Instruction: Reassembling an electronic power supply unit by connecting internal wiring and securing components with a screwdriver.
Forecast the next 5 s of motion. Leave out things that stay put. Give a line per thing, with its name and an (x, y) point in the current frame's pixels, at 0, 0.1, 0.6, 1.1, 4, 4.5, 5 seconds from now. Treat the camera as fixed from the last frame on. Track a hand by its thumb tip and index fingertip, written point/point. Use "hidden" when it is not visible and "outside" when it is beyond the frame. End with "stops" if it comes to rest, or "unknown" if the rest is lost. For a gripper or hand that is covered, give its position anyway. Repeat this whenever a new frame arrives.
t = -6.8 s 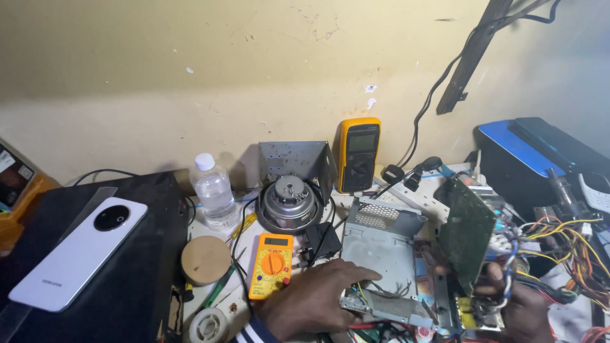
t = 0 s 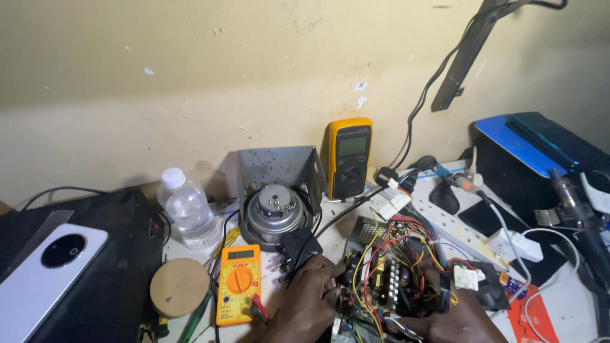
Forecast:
grey metal power supply case: (383, 291) (383, 293) (382, 301) (394, 308) stops
left hand: (330, 295)/(352, 272) (328, 294)/(349, 270) (316, 297)/(343, 269) (234, 232)/(243, 221) (352, 302)/(360, 294) (360, 306)/(365, 296) (358, 301)/(371, 287)
right hand: (392, 323)/(403, 253) (396, 323)/(403, 255) (390, 320)/(393, 276) (462, 334)/(455, 297) unknown

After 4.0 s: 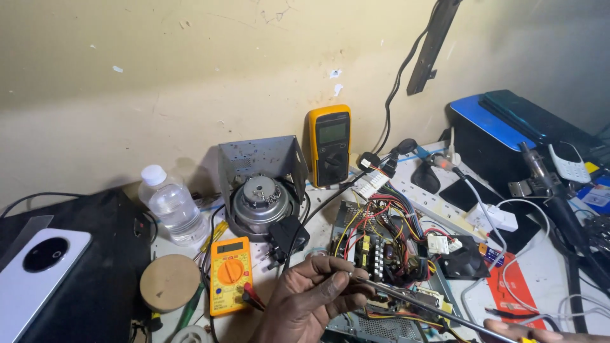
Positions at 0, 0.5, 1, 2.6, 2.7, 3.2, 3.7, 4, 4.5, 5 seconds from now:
green circuit board with coloured wires: (383, 255) (383, 255) (383, 255) (395, 266) (396, 264) (394, 264) (399, 266) (396, 265) (393, 264) (399, 268)
blue and yellow screwdriver: hidden hidden (534, 332) (378, 182) (379, 183) (375, 190) (373, 190) (372, 191) (369, 193) (371, 205)
left hand: (342, 278)/(351, 270) (351, 281)/(355, 272) (348, 276)/(360, 262) (356, 301)/(351, 271) (361, 298)/(351, 273) (366, 279)/(356, 280) (371, 291)/(357, 283) (369, 288)/(355, 282) (368, 286)/(354, 280) (367, 291)/(353, 279)

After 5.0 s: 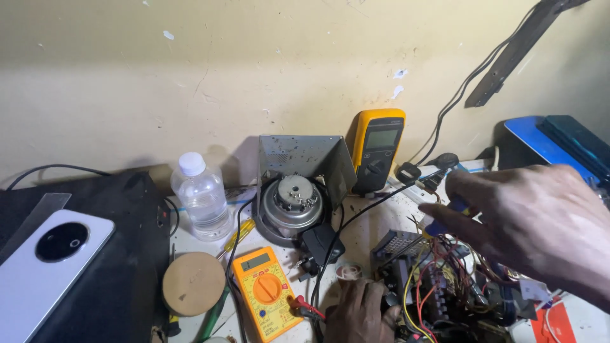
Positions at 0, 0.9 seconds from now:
right hand: (429, 218)/(467, 217) (464, 235)/(427, 229)

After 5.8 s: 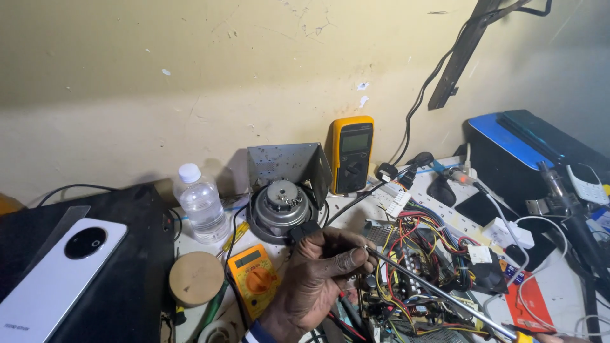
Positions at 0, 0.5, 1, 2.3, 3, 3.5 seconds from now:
green circuit board with coloured wires: (412, 272) (412, 272) (410, 272) (388, 287) (401, 291) (407, 293)
grey metal power supply case: (412, 291) (412, 291) (408, 289) (389, 300) (402, 304) (410, 307)
blue and yellow screwdriver: hidden hidden (474, 300) (399, 253) (403, 266) (403, 255)
left hand: (362, 256)/(360, 245) (363, 269)/(364, 233) (338, 308)/(365, 290) (383, 286)/(371, 297) (384, 302)/(379, 304) (381, 304)/(386, 303)

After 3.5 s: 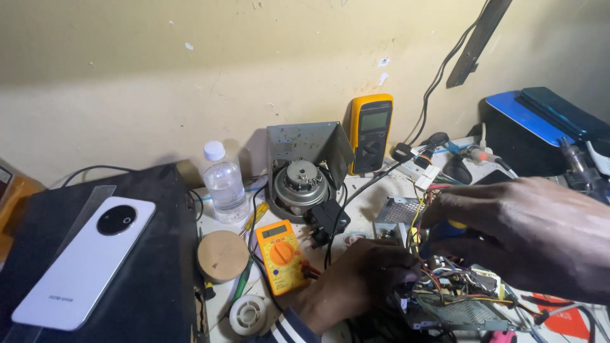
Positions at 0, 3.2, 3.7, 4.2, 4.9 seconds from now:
green circuit board with coloured wires: (446, 267) (530, 243) (530, 243) (537, 241) (510, 238)
grey metal power supply case: (446, 281) (427, 270) (427, 270) (427, 270) (458, 285)
blue and yellow screwdriver: (440, 231) outside outside outside outside
left hand: (416, 279)/(419, 278) (480, 275)/(468, 244) (506, 310)/(513, 269) (520, 291)/(528, 277) (455, 293)/(471, 286)
right hand: (431, 248)/(425, 234) outside unknown

